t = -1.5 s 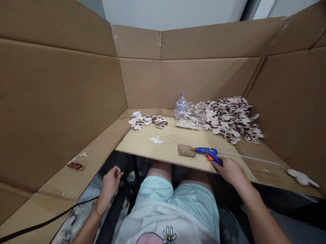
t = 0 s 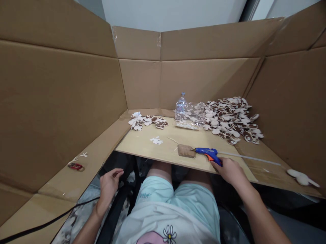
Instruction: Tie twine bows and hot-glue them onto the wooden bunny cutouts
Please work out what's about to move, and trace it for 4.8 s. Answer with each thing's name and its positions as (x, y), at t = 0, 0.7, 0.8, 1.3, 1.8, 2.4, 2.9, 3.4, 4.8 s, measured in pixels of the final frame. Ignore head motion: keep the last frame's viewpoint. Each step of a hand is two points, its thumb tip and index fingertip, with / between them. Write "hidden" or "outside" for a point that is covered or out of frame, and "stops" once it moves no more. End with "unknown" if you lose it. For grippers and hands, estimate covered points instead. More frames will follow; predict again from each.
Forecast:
blue hot glue gun: (209, 153) (209, 153) (209, 153) (209, 153) (209, 153) (209, 145) (215, 141) (216, 143) (211, 150)
brown bunny cutout with bow: hidden hidden hidden hidden hidden hidden hidden (174, 139) (173, 149)
left hand: (123, 171)/(123, 172) (122, 171)/(119, 168) (122, 172)/(119, 166) (127, 172)/(124, 174) (134, 176)/(138, 176) (161, 119)/(158, 117) (164, 116)/(162, 115) (174, 142)/(171, 141) (172, 151)/(170, 150)
right hand: (212, 161)/(216, 164) (212, 161)/(216, 164) (212, 161)/(216, 164) (212, 161)/(216, 165) (214, 160)/(216, 162) (216, 154)/(217, 153) (219, 151)/(221, 147) (214, 153)/(220, 145) (212, 162)/(216, 151)

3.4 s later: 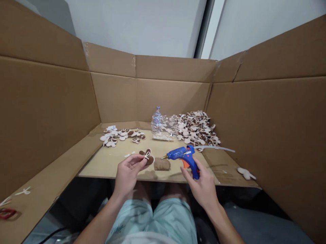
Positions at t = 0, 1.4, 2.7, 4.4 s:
blue hot glue gun: (184, 156) (180, 165) (182, 165) (175, 168)
brown bunny cutout with bow: (147, 157) (144, 168) (144, 168) (116, 153)
left hand: (146, 160)/(144, 159) (143, 172)/(142, 170) (142, 172)/(141, 170) (114, 154)/(114, 152)
right hand: (184, 167)/(188, 157) (181, 177)/(184, 165) (185, 177)/(187, 165) (134, 156)/(135, 152)

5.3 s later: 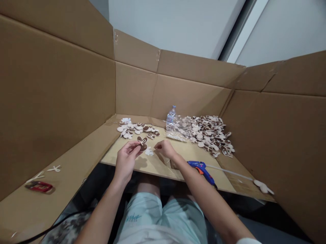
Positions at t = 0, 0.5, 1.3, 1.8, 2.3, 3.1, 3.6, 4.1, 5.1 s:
blue hot glue gun: (201, 168) (201, 168) (201, 168) (201, 168) (201, 168) (201, 168) (201, 168) (203, 165) (205, 154)
brown bunny cutout with bow: (142, 144) (149, 145) (158, 153) (159, 154) (163, 158) (168, 165) (172, 184) hidden hidden
small white decoration piece: hidden (163, 155) (163, 163) (163, 163) (164, 168) (167, 171) (173, 191) hidden hidden
left hand: (143, 145)/(140, 144) (148, 151)/(152, 147) (160, 164)/(164, 156) (161, 165)/(164, 159) (163, 169)/(164, 162) (171, 174)/(170, 170) (170, 173)/(168, 170) (151, 135)/(149, 132) (174, 150)/(168, 147)
right hand: (153, 146)/(154, 146) (168, 156)/(166, 158) (170, 167)/(170, 168) (169, 167)/(171, 168) (166, 173)/(174, 162) (189, 162)/(182, 168) (175, 184)/(176, 184) (205, 164)/(205, 169) (206, 166)/(207, 154)

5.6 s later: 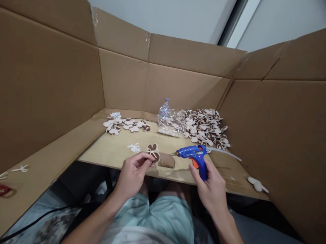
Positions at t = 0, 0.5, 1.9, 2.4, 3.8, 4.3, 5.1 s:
blue hot glue gun: (196, 155) (189, 158) (190, 159) (190, 158) (189, 167) stops
brown bunny cutout with bow: (153, 154) (153, 154) (154, 157) (143, 149) (127, 140) (126, 141) (130, 141)
left hand: (153, 158)/(155, 161) (154, 163)/(159, 157) (155, 166)/(159, 160) (145, 156)/(147, 151) (120, 147)/(125, 141) (121, 148)/(126, 142) (122, 149)/(129, 144)
right hand: (192, 165)/(196, 159) (187, 172)/(192, 163) (192, 172)/(196, 161) (190, 162)/(193, 163) (142, 148)/(139, 143) (137, 145)/(140, 147) (140, 146)/(146, 144)

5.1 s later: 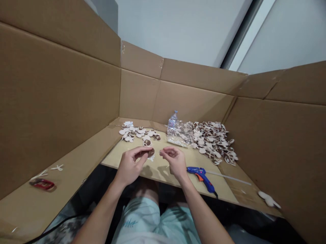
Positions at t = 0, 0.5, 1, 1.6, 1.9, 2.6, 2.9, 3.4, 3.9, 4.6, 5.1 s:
blue hot glue gun: (200, 174) (200, 174) (200, 174) (200, 174) (200, 174) (200, 174) (200, 174) (201, 172) (200, 166) (204, 163) (208, 165)
brown bunny cutout with bow: (149, 148) (156, 154) (158, 155) (159, 158) (162, 161) (169, 175) (171, 188) (231, 118) hidden hidden hidden
brown bunny cutout with bow: hidden hidden hidden hidden hidden hidden hidden hidden (137, 145) (144, 146) (155, 150)
small white decoration piece: (160, 153) (166, 165) (164, 164) (166, 167) (168, 172) (174, 188) (176, 195) hidden hidden hidden hidden
left hand: (149, 153)/(153, 149) (158, 162)/(165, 159) (160, 164)/(167, 161) (164, 169)/(168, 165) (166, 171)/(169, 170) (175, 188)/(174, 185) (167, 185)/(170, 181) (134, 140)/(133, 136) (137, 138)/(136, 135) (144, 150)/(146, 148) (158, 153)/(156, 150)
right hand: (161, 152)/(164, 151) (169, 166)/(171, 165) (168, 165)/(171, 165) (167, 167)/(174, 162) (170, 176)/(173, 162) (177, 175)/(172, 177) (176, 186)/(176, 187) (205, 174)/(205, 168) (204, 174)/(201, 173) (203, 173)/(203, 164) (202, 175)/(204, 166)

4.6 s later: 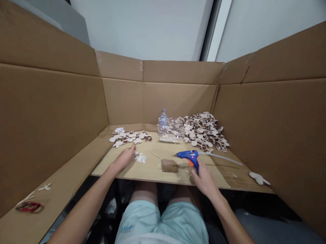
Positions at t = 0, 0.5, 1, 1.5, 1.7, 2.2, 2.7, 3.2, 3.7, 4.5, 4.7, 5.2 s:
blue hot glue gun: (190, 157) (187, 158) (181, 165) (182, 166) (182, 166) (184, 167) (185, 165) (191, 166) (189, 169) stops
brown bunny cutout with bow: (134, 151) (140, 153) (152, 165) (153, 166) (153, 166) (152, 167) (151, 167) (137, 156) (128, 154) (131, 157) (132, 158) (138, 161)
small white decoration piece: hidden hidden hidden hidden hidden hidden hidden hidden hidden (142, 179) (147, 173) (152, 177)
left hand: (134, 155)/(137, 152) (142, 156)/(142, 153) (154, 171)/(156, 165) (154, 172)/(156, 166) (154, 173)/(156, 167) (154, 174)/(156, 168) (153, 174)/(155, 169) (140, 161)/(138, 159) (132, 158)/(133, 153) (132, 161)/(135, 158) (134, 161)/(137, 160) (139, 165)/(143, 164)
right hand: (193, 167)/(193, 157) (187, 169)/(190, 159) (183, 180)/(185, 167) (186, 180)/(187, 168) (186, 180)/(189, 168) (188, 180)/(189, 168) (189, 177)/(190, 165) (192, 170)/(195, 169) (140, 179)/(143, 168) (144, 176)/(146, 178) (147, 171)/(151, 171) (152, 178)/(150, 173)

